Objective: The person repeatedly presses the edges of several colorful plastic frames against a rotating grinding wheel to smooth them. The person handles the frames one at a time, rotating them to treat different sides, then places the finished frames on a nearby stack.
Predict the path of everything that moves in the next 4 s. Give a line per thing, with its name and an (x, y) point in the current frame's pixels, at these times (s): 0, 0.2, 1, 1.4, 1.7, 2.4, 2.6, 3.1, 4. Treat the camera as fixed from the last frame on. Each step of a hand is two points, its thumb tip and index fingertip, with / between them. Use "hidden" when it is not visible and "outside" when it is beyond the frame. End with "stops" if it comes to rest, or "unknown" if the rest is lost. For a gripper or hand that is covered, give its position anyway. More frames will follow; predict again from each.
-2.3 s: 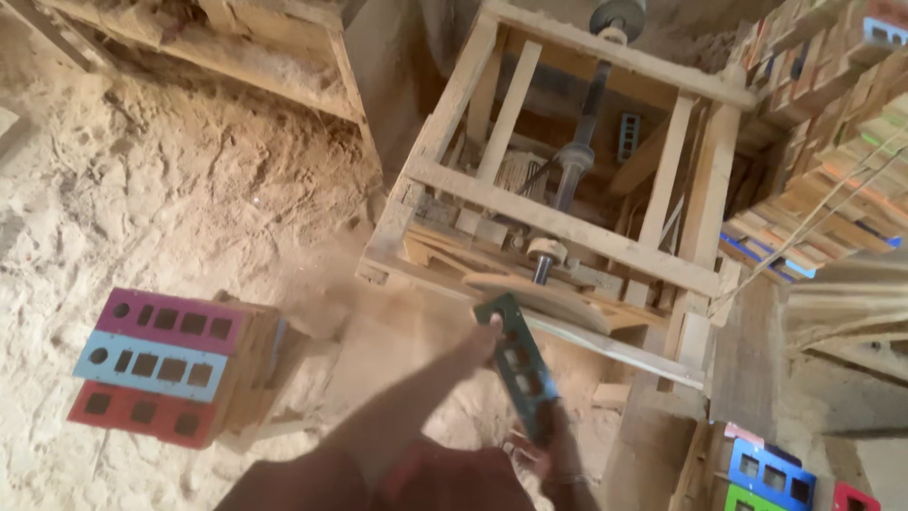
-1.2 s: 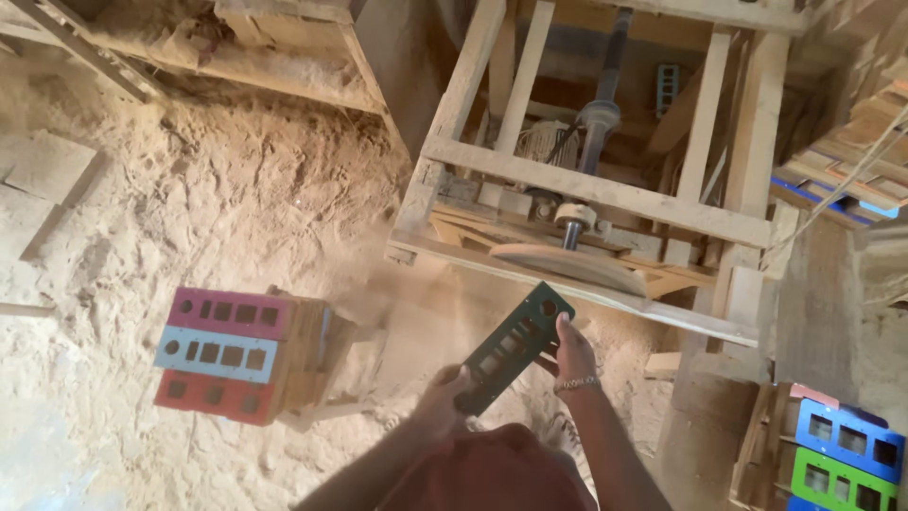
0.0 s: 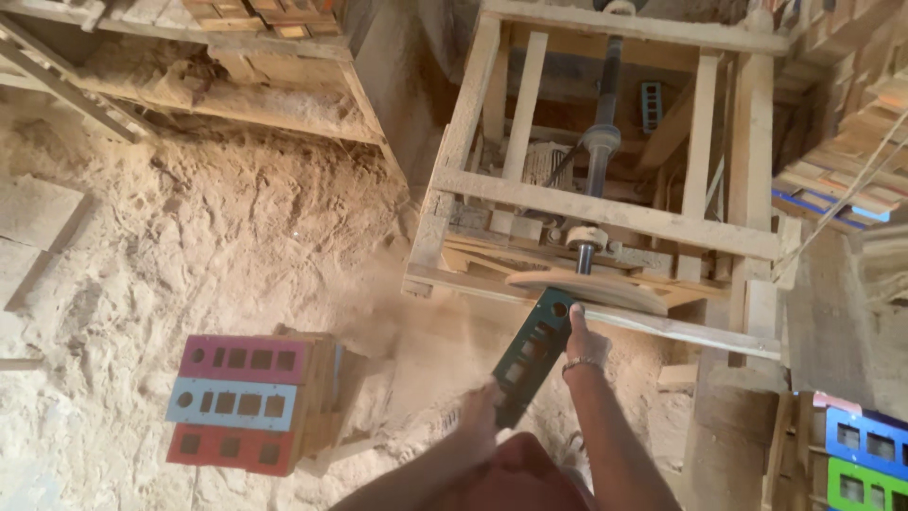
dark green faced wooden switch frame: (532, 355) (508, 332) (591, 346) (567, 353) (570, 351) (554, 377) (558, 388) (538, 364) (526, 346)
left hand: (491, 379)/(496, 386) (467, 329)/(472, 341) (552, 314)/(566, 325) (551, 310)/(564, 325) (552, 311)/(562, 317) (551, 338)/(540, 328) (565, 364)/(560, 338) (495, 393)/(502, 396) (485, 349)/(481, 341)
right hand: (574, 299)/(576, 336) (567, 309)/(553, 328) (636, 355)/(631, 357) (613, 377)/(588, 381) (622, 372)/(605, 378) (582, 388)/(585, 384) (591, 361)/(587, 344) (573, 317)/(569, 334) (581, 335)/(563, 336)

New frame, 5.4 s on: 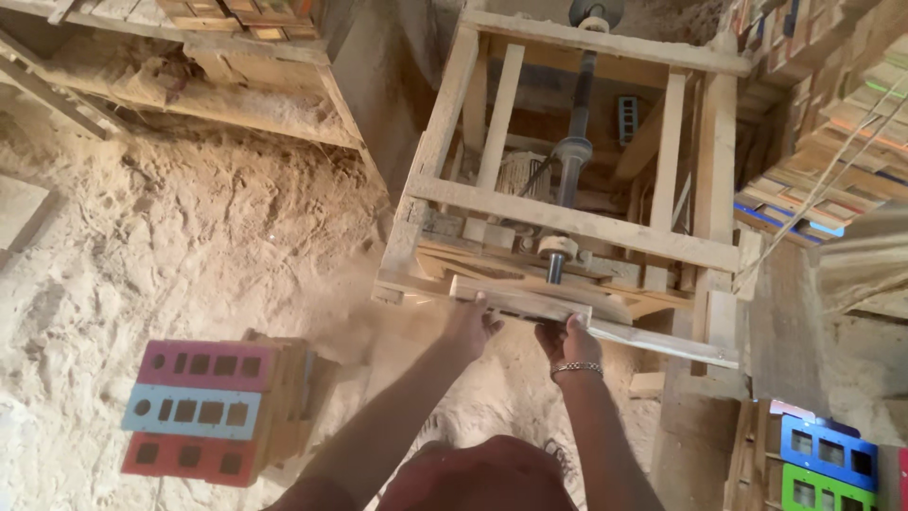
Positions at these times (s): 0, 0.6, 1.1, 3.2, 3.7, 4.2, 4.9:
dark green faced wooden switch frame: (521, 302) (549, 322) (611, 329) hidden hidden hidden hidden
light blue faced wooden switch frame: (191, 412) (191, 412) (191, 412) (191, 412) (180, 409) (199, 440) (542, 421)
left hand: (486, 294)/(484, 291) (517, 319)/(517, 316) (591, 317)/(584, 319) (443, 412)/(434, 409) (266, 408)/(224, 409) (312, 430)/(261, 423) (481, 429)/(469, 412)
right hand: (576, 312)/(560, 316) (609, 334)/(596, 337) (681, 337)/(666, 339) unknown

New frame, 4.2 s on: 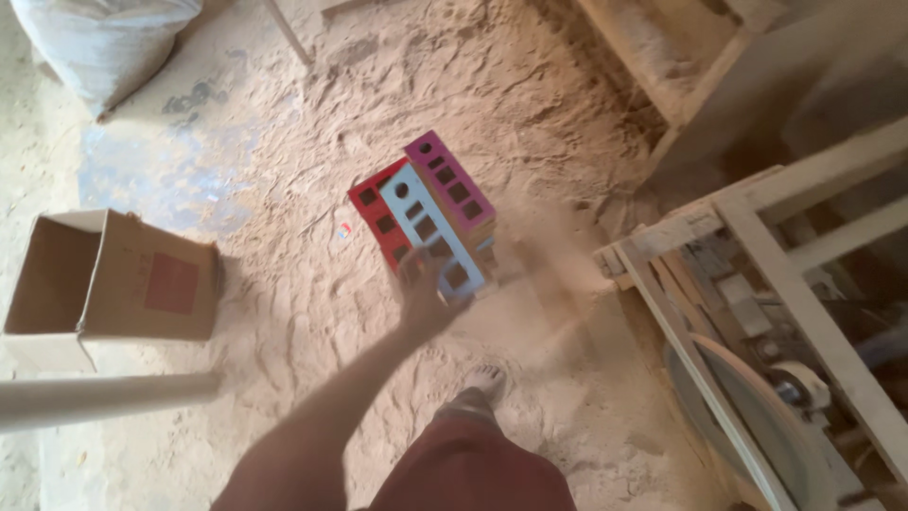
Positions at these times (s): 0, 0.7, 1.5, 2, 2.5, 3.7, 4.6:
light blue faced wooden switch frame: (430, 233) (653, 505) (679, 353) (715, 427) outside outside outside
left hand: (470, 300)/(450, 260) (583, 443)/(578, 419) (639, 319)/(641, 321) (655, 383)/(657, 380) (727, 484)/(725, 482) (636, 510)/(688, 507) outside

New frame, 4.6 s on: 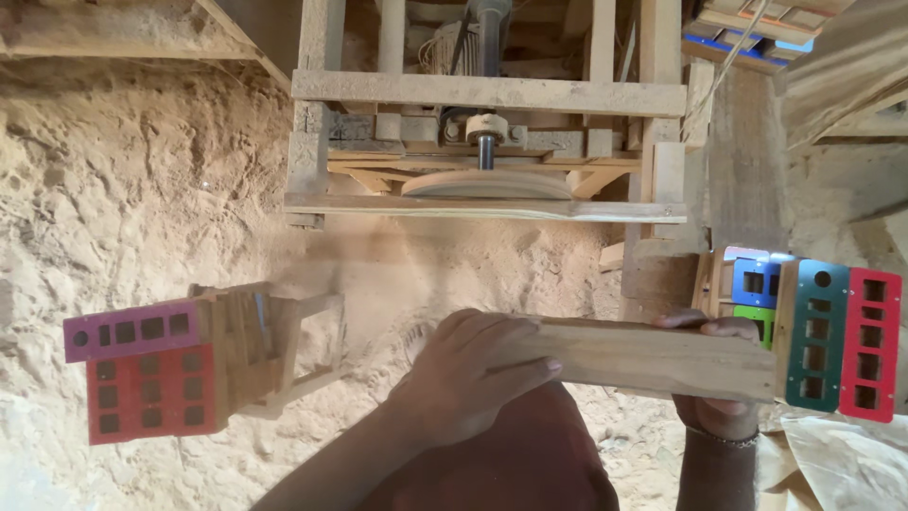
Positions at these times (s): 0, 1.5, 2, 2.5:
light blue faced wooden switch frame: (631, 358) (494, 312) (487, 305) (466, 273)
left hand: (517, 375)/(553, 363) (484, 276)/(476, 267) (468, 294)/(470, 266) (447, 228)/(462, 241)
right hand: (735, 392)/(709, 333) (518, 281)/(502, 278) (502, 298)/(498, 280) (477, 226)/(462, 245)

